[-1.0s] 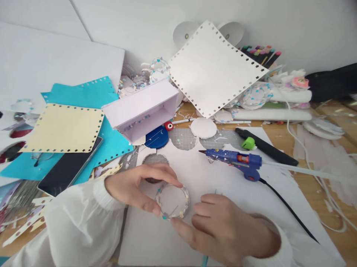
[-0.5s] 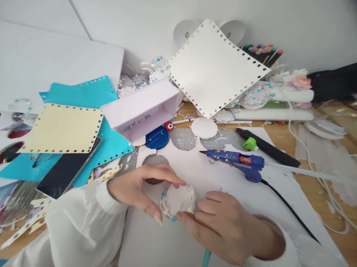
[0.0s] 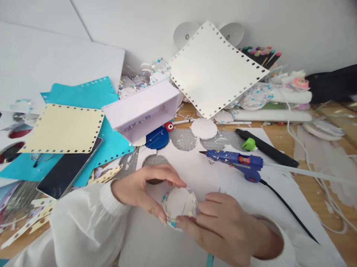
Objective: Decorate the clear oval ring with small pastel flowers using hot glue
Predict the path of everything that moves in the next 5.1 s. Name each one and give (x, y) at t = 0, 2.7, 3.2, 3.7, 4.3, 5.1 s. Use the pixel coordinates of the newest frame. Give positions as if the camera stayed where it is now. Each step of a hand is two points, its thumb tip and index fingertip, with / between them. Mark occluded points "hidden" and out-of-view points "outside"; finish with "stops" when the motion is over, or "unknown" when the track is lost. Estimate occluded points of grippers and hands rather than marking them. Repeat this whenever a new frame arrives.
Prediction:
clear oval ring with flowers: (180, 207) (182, 214) (180, 197) stops
teal tweezers: (211, 256) hidden (240, 250) (218, 229) (209, 225) (261, 202)
left hand: (167, 235)/(189, 189) outside/(199, 189) (170, 239)/(192, 176) (173, 222)/(193, 178) (178, 219)/(195, 186) (178, 211)/(193, 174)

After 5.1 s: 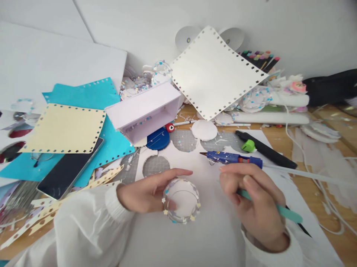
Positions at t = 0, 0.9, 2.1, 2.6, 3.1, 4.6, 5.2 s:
clear oval ring with flowers: (181, 200) (178, 212) stops
teal tweezers: (262, 202) (225, 184) (217, 185) (217, 171) (200, 170) (199, 178) (237, 181)
lilac open box: (145, 114) (145, 114) (151, 132) (157, 135) (197, 137) (188, 128) (137, 107)
bunch of small pastel flowers: (141, 123) (141, 123) (156, 148) (159, 146) hidden (178, 165) (185, 165)
left hand: (179, 211)/(194, 175) (165, 251)/(191, 198) (120, 174)/(84, 138) (135, 179)/(102, 145) (170, 178)/(155, 143) (167, 161)/(151, 135) unknown
right hand: (245, 177)/(223, 171) (212, 176)/(211, 171) (209, 181)/(213, 185) (209, 172)/(210, 179) (194, 170)/(191, 173) (211, 189)/(201, 190) (232, 188)/(233, 173)

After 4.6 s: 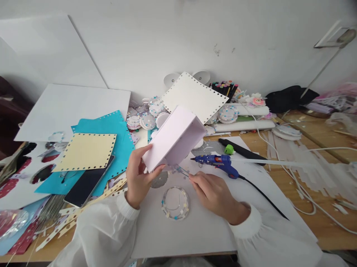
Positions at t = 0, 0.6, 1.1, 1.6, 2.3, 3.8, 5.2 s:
teal tweezers: (189, 175) (212, 172) (208, 177) (209, 183) (210, 183) (210, 188) (209, 192)
lilac open box: (175, 139) (142, 130) (121, 123) (122, 128) stops
right hand: (197, 182)/(191, 184) (211, 179)/(207, 166) (206, 180)/(204, 168) (208, 183)/(204, 176) (204, 183)/(197, 184) (203, 183)/(211, 198) (203, 189)/(212, 206)

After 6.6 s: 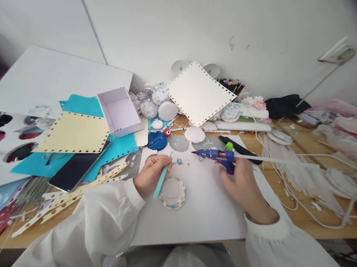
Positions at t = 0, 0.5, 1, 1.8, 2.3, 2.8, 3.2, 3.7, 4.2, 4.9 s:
teal tweezers: (162, 178) (160, 182) (164, 182) (164, 182) (164, 183) (163, 178) (164, 181) (165, 182) (217, 155) (202, 164)
blue hot glue gun: (218, 156) (220, 143) (217, 155) (213, 156) (223, 150) (233, 160) (234, 157) stops
small lilac flower: (171, 154) (174, 158) (180, 160) (180, 161) (180, 160) (173, 154) (172, 154) (170, 154) (189, 153) (181, 174)
left hand: (174, 158)/(168, 172) (176, 161)/(168, 177) (180, 163)/(168, 182) (180, 164)/(169, 183) (178, 166)/(169, 182) (175, 159)/(171, 174) (173, 160)/(173, 175) (172, 160)/(160, 172) (173, 161)/(174, 179) (177, 177)/(170, 187)
right hand: (221, 167)/(227, 162) (212, 153)/(218, 155) (211, 162)/(218, 171) (210, 163)/(217, 172) (215, 156)/(222, 156) (232, 167)/(236, 165) (250, 192)/(253, 182) (171, 172)/(164, 173) (203, 157)/(204, 155) (194, 169)/(195, 168)

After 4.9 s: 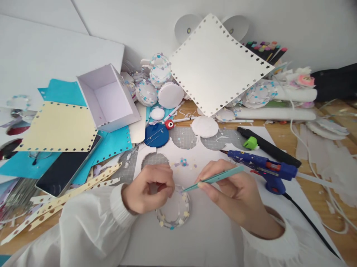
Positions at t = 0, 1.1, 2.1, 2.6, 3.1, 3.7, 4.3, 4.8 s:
teal tweezers: (215, 178) (214, 174) (208, 175) (209, 174) (210, 174) (207, 177) (215, 184) (220, 186)
left hand: (177, 191)/(168, 204) (173, 188)/(168, 203) (175, 191)/(168, 204) (174, 190)/(169, 203) (178, 188)/(174, 200) (171, 167)/(175, 179) (175, 174)/(179, 176) (175, 174)/(178, 176)
right hand: (202, 184)/(203, 184) (203, 180)/(203, 179) (197, 182)/(199, 183) (198, 181)/(201, 182) (200, 172)/(205, 175) (198, 176)/(200, 181) (204, 182)/(211, 187) (204, 185)/(213, 189)

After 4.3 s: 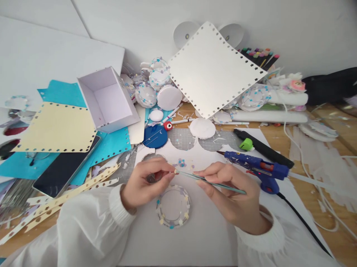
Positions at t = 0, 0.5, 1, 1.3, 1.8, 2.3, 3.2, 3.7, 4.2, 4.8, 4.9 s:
teal tweezers: (212, 183) (217, 186) (215, 183) (216, 184) (224, 180) (216, 183) (184, 194) (175, 208) (161, 209) (162, 214) (162, 214)
blue hot glue gun: (259, 165) (259, 165) (259, 165) (259, 165) (259, 165) (259, 165) (259, 165) (259, 165) (267, 158) (233, 168) (231, 169)
small pale yellow flower: (176, 171) (177, 173) (177, 174) (178, 175) (177, 174) (178, 175) (165, 163) (167, 165) (173, 169) (177, 174) (177, 174)
left hand: (174, 174)/(177, 176) (173, 174)/(176, 176) (174, 177)/(178, 179) (175, 177)/(179, 179) (173, 177)/(179, 177) (174, 178)/(179, 180) (176, 170)/(174, 188) (176, 174)/(175, 191) (175, 175)/(168, 195) (178, 182)/(166, 201) (179, 182)/(166, 202)
right hand: (202, 182)/(207, 187) (201, 185)/(210, 188) (204, 184)/(210, 186) (203, 184)/(211, 187) (210, 179)/(220, 180) (204, 184)/(212, 187) (202, 201)/(184, 208) (268, 195)/(287, 187) (241, 162)/(253, 166) (218, 167)/(228, 168) (217, 167)/(226, 169)

